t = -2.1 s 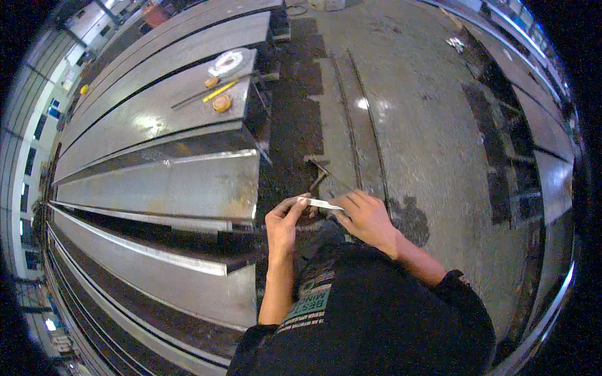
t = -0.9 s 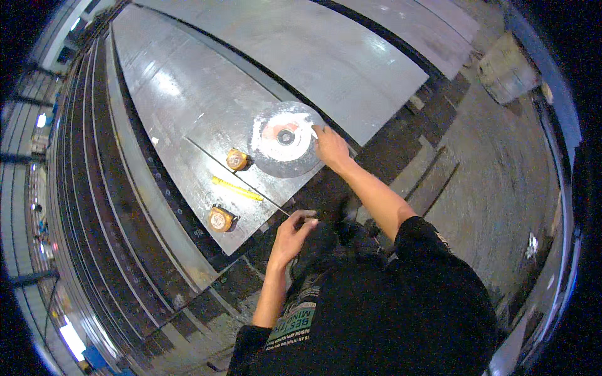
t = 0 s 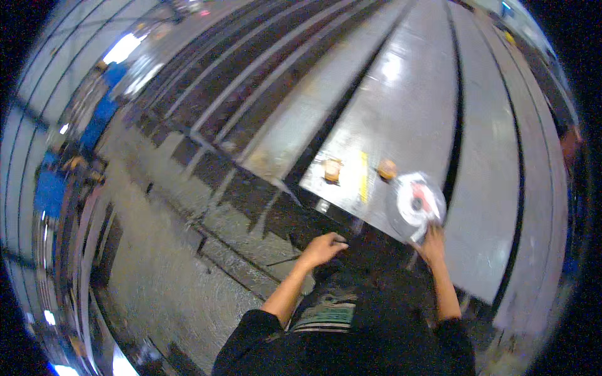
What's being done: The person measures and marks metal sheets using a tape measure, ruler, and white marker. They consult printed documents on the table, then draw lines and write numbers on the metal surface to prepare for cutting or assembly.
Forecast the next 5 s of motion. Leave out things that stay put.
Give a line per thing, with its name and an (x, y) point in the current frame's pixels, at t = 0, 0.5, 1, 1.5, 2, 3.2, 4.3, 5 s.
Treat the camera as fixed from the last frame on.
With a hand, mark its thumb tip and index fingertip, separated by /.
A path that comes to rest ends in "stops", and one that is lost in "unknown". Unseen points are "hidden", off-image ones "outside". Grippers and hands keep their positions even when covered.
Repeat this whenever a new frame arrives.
white chalk marker stick: (416, 234) (409, 231) (413, 226) (400, 238) (401, 225) (401, 224) hidden hidden
short yellow ruler: (364, 177) (364, 177) (364, 177) (364, 177) (364, 177) (364, 177) (363, 170) (404, 161)
steel L-shaped square: (367, 173) (367, 173) (367, 173) (367, 173) (367, 173) (367, 173) (300, 162) (348, 174)
left hand: (346, 246)/(341, 241) (323, 284)/(314, 278) (309, 287)/(302, 284) (301, 296)/(300, 297) (292, 307)/(293, 309) (284, 300)/(286, 302) (301, 169)/(301, 181) (342, 182)/(323, 166)
right hand: (411, 243)/(432, 221) (400, 239)/(422, 217) (406, 225)/(430, 207) (393, 245)/(415, 222) (397, 232)/(418, 210) (397, 192)/(394, 193) (361, 185)/(373, 186) (385, 169)/(400, 176)

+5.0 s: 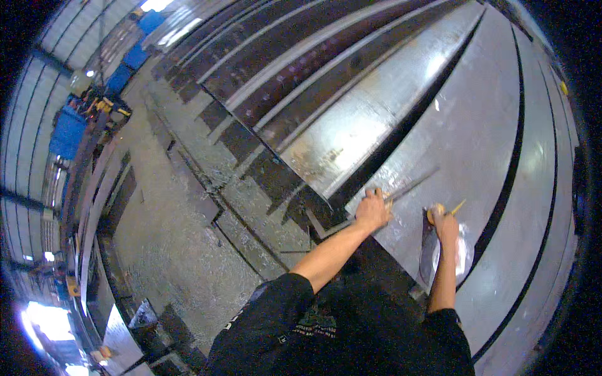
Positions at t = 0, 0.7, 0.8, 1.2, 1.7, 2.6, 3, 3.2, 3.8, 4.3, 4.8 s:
white chalk marker stick: hidden hidden hidden hidden hidden hidden (178, 80) hidden hidden hidden (161, 36)
large yellow tape measure: (386, 204) (237, 246) (222, 245) (201, 244) (171, 201) (141, 110) (145, 95) (143, 88) (152, 56) (159, 40) (163, 28)
small yellow tape measure: (435, 213) (407, 181) (346, 169) (211, 168) (171, 128) (156, 87) (174, 69) (190, 61) (198, 51) (205, 44) (205, 44)
short yellow ruler: (456, 209) (429, 171) (367, 145) (226, 149) (179, 119) (163, 82) (181, 67) (199, 59) (212, 41) (208, 47) (208, 47)
steel L-shaped square: (395, 196) (244, 206) (216, 212) (187, 223) (160, 189) (140, 98) (145, 82) (143, 76) (157, 46) (169, 31) (178, 21)
left hand: (390, 212)/(375, 187) (250, 253)/(233, 241) (233, 250)/(217, 242) (209, 245)/(199, 244) (178, 202)/(166, 197) (145, 110)/(140, 110) (147, 95)/(145, 95) (145, 89)/(143, 88) (150, 58)/(154, 53) (156, 43)/(163, 36) (156, 32)/(164, 24)
right hand: (435, 208)/(445, 218) (405, 172)/(418, 176) (347, 157)/(366, 157) (217, 171)/(242, 166) (172, 139)/(189, 133) (156, 93)/(168, 91) (174, 69)/(180, 76) (190, 62)/(198, 66) (209, 47)/(213, 48) (187, 38)/(193, 38) (159, 35)/(166, 33)

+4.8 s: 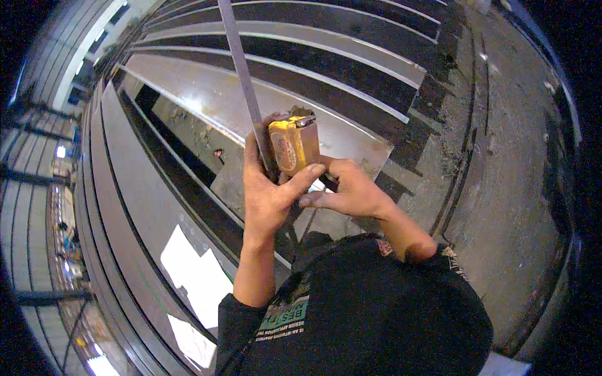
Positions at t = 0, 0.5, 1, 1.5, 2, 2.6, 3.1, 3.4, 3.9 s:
white chalk marker stick: (318, 186) (329, 179) (335, 176) (338, 173) hidden hidden hidden hidden hidden
large yellow tape measure: (293, 144) (319, 104) (336, 160) (322, 132) stops
small yellow tape measure: (297, 153) (297, 153) (297, 153) (297, 161) (281, 131) (281, 131) (281, 131) (281, 131) hidden
steel L-shaped square: (256, 118) (292, 73) (177, 92) (154, 122) (160, 110) (172, 137) (211, 163) (207, 162) (191, 159)
left hand: (323, 167)/(278, 120) (297, 96)/(301, 82) (182, 94)/(185, 86) (158, 123)/(159, 118) (164, 112)/(165, 105) (172, 134)/(171, 124) (207, 160)/(210, 150) (225, 175)/(226, 160) (227, 186)/(234, 174)
right hand: (303, 203)/(298, 168) (307, 93)/(304, 95) (326, 158)/(336, 165) (304, 176)/(314, 172) (326, 143)/(333, 136) unknown

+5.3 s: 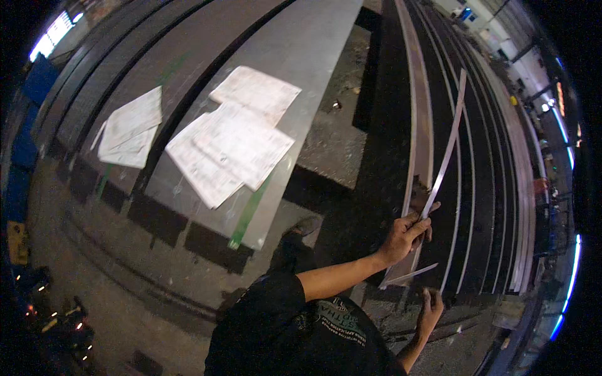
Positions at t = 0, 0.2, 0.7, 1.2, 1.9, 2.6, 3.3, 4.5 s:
steel L-shaped square: (435, 193) (401, 213) (299, 195) (234, 185) (239, 189) (216, 192) (232, 180) hidden
printed drawing sheet: (134, 118) (134, 118) (134, 118) (134, 118) (142, 121) (131, 129) (132, 126) (126, 129)
left hand: (427, 220)/(431, 228) (398, 240)/(408, 225) (262, 227)/(269, 212) (160, 159)/(161, 153) (153, 147)/(153, 134) (133, 150)/(132, 143) (140, 141)/(140, 140) (139, 147)/(137, 143)
right hand: (427, 292)/(426, 290) (380, 283)/(385, 274) (308, 271)/(321, 268) (252, 241)/(266, 239) (282, 248)/(285, 242) (245, 232)/(248, 225) (257, 223)/(264, 222) (154, 138)/(153, 127)

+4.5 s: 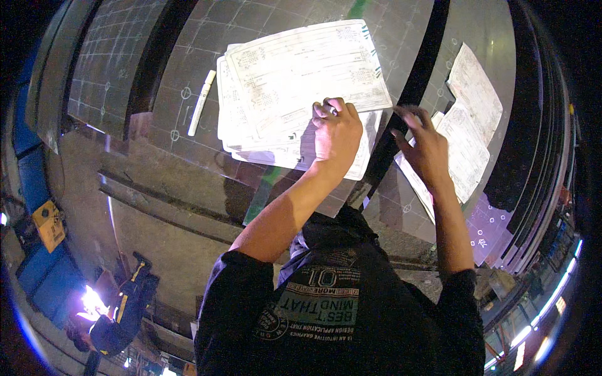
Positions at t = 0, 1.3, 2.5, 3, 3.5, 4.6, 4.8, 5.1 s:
printed drawing sheet: (306, 80) (312, 67) (320, 56) (302, 71) (316, 69) (332, 73) stops
printed drawing sheet: hidden hidden (290, 118) (292, 120) (304, 122) hidden hidden hidden
left hand: (338, 118)/(333, 111) (309, 169)/(307, 146) (249, 147)/(219, 140) (239, 117)/(241, 114) (219, 114)/(225, 113) (445, 82)/(434, 65) (449, 80)/(438, 63) (449, 104)/(439, 95)
right hand: (401, 133)/(401, 112) (381, 106)/(382, 94) (383, 102)/(389, 90) (367, 119)/(366, 106) (375, 119)/(371, 105) (439, 161)/(453, 142) (438, 161)/(451, 142) (449, 162)/(457, 147)

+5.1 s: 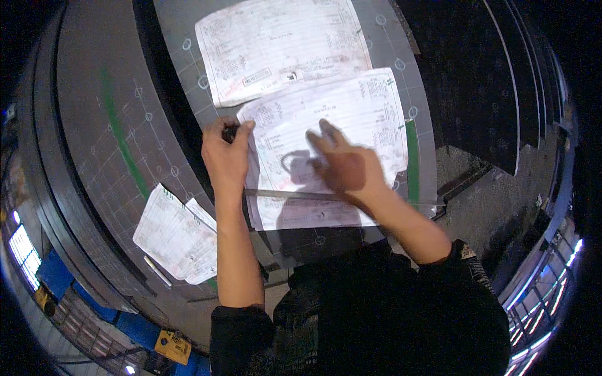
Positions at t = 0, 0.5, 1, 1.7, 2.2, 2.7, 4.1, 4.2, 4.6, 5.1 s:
white chalk marker stick: hidden hidden hidden hidden hidden hidden (417, 234) (416, 232) (412, 221) hidden
printed drawing sheet: (323, 132) (294, 105) (297, 111) (275, 153) (185, 225) (182, 233) stops
left hand: (246, 123)/(234, 124) (199, 100)/(195, 101) (180, 110)/(177, 110) (200, 171)/(186, 163) (165, 248)/(150, 249) (257, 258)/(219, 248) (257, 247)/(226, 221) (259, 246)/(227, 220) (248, 234)/(214, 212) (263, 236)/(217, 197)
right hand: (321, 162)/(322, 129) (388, 101)/(391, 104) (399, 110)/(395, 112) (361, 127)/(365, 129) (243, 212)/(255, 194) (355, 258)/(367, 244) (412, 234)/(410, 234) (413, 232)/(411, 234) (409, 222)/(407, 223) (424, 235)/(424, 236)

